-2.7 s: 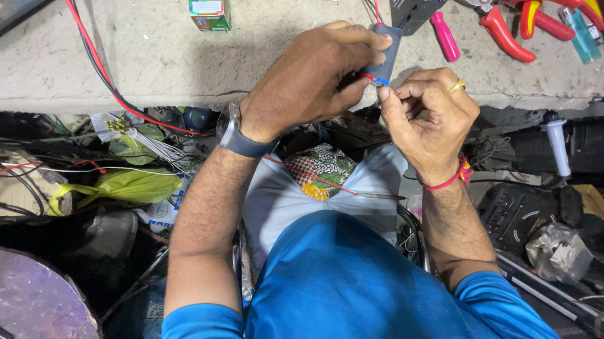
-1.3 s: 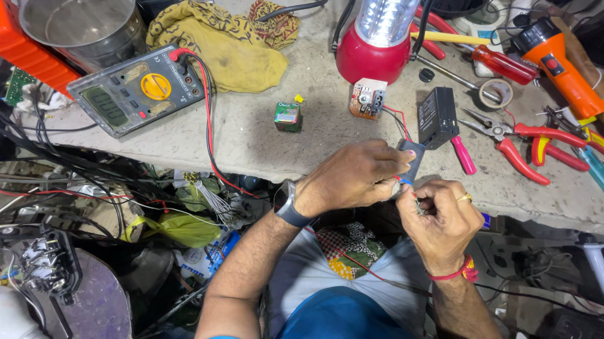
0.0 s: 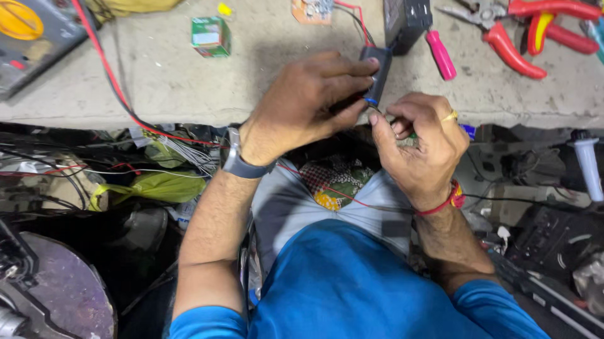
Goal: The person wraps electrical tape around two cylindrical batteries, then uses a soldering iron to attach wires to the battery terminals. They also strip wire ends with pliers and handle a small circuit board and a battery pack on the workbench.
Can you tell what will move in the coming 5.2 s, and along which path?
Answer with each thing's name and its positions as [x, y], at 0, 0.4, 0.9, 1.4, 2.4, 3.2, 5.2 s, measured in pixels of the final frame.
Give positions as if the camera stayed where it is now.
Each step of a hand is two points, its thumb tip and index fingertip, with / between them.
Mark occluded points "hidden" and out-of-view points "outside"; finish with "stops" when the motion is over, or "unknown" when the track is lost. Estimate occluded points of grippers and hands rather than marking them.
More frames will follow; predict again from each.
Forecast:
thin white wire: [377, 109] [375, 110] [374, 103] hidden hidden hidden [290, 165]
left hand: [360, 110]/[366, 83] [357, 108]/[365, 84] [363, 105]/[369, 79] [373, 105]/[373, 76] [362, 112]/[379, 76] [359, 103]/[380, 57] [281, 170]/[278, 161]
right hand: [376, 114]/[394, 109] [377, 114]/[414, 95] [381, 109]/[425, 108] [382, 102]/[418, 90] [386, 101]/[394, 94] [395, 102]/[430, 96] unknown

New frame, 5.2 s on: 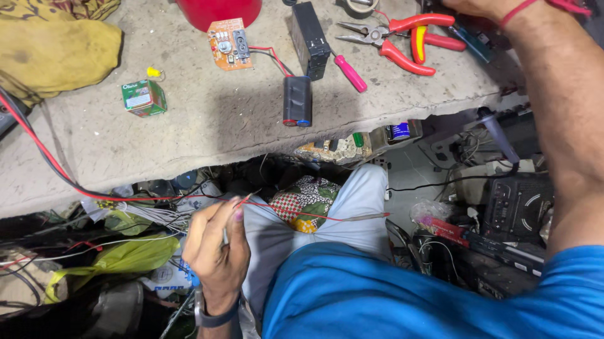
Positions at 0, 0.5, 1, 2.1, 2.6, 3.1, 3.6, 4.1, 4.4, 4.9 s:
thin white wire: [247, 197] hidden hidden [260, 164] [244, 152] [231, 156] [191, 158] [191, 215] [189, 222] [244, 213]
red and yellow wire stripper: [425, 41] [425, 41] [425, 41] [425, 41] [400, 121] [378, 194] [357, 261] [321, 225] [312, 213] [301, 213]
left hand: [240, 204]/[234, 196] [360, 10]/outside [432, 26]/[390, 19] [265, 187]/[275, 165] [246, 173]/[266, 157] [233, 172]/[241, 160] [188, 177]/[199, 167] [86, 225]/[104, 219] [88, 234]/[102, 223] [247, 218]/[234, 200]

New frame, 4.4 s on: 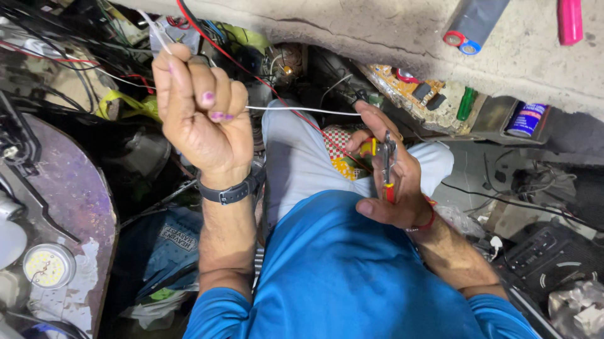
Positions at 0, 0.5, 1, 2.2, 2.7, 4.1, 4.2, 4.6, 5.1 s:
thin white wire: [264, 108] [322, 129] [317, 112] [334, 124] [341, 147] [311, 118] [319, 107] [342, 129] [349, 127]
red and yellow wire stripper: [386, 165] [375, 159] [347, 153] [349, 163] [368, 175] outside hidden hidden hidden
left hand: [166, 67]/[184, 62] [322, 136]/[320, 110] [309, 127]/[310, 120] [317, 134]/[318, 128] [320, 162]/[320, 151] [292, 145]/[299, 141] [300, 138]/[311, 137] [331, 140]/[333, 127] [342, 118]/[346, 110]
right hand: [360, 206]/[366, 115] [355, 202]/[340, 116] [330, 181]/[327, 137] [333, 184]/[339, 160] [343, 201]/[359, 179] outside unknown

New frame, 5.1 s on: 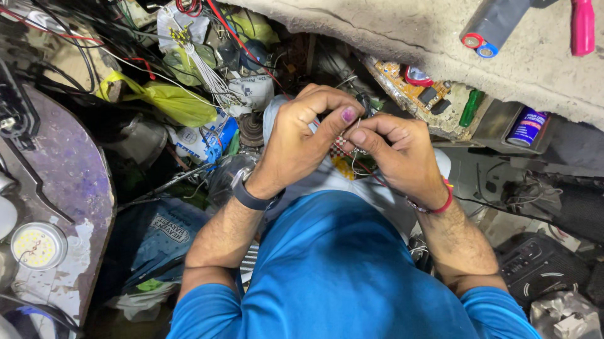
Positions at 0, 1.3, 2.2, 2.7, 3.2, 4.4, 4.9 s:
thin white wire: [357, 125] [362, 113] [360, 126] [351, 128] [267, 131] [316, 163] [338, 156]
left hand: [352, 115]/[356, 107] [356, 104]/[356, 102] [349, 115]/[349, 114] [336, 124]/[336, 122] [238, 118]/[235, 110] [326, 156]/[318, 152] [340, 147]/[335, 150]
right hand: [354, 133]/[347, 136] [356, 116]/[361, 113] [360, 129]/[364, 121] [347, 137]/[348, 131] [295, 146]/[286, 138] [317, 175]/[304, 168] [334, 161]/[348, 158]

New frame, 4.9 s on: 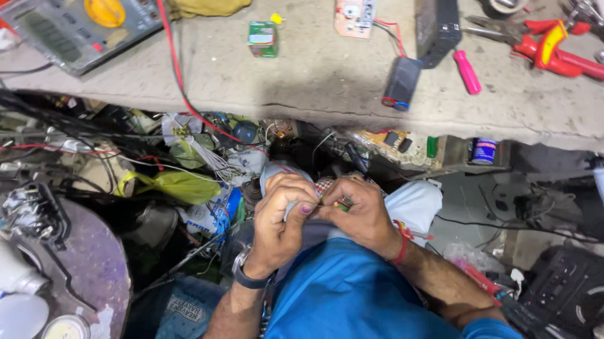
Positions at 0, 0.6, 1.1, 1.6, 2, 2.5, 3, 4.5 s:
thin white wire: [317, 207] [314, 210] [340, 215] [362, 220] [370, 192] [343, 168] [353, 181] hidden
left hand: [313, 200]/[310, 203] [309, 197]/[306, 199] [131, 113]/[66, 82] outside [357, 194]/[361, 167] [317, 159]/[329, 156] [346, 189]/[336, 147] [278, 175]/[268, 153]
right hand: [318, 211]/[330, 207] [319, 214]/[321, 207] [334, 175]/[337, 168] [355, 193]/[357, 190] [371, 186]/[373, 186] [366, 173]/[363, 160] [361, 177]/[362, 172] [327, 214]/[327, 190]

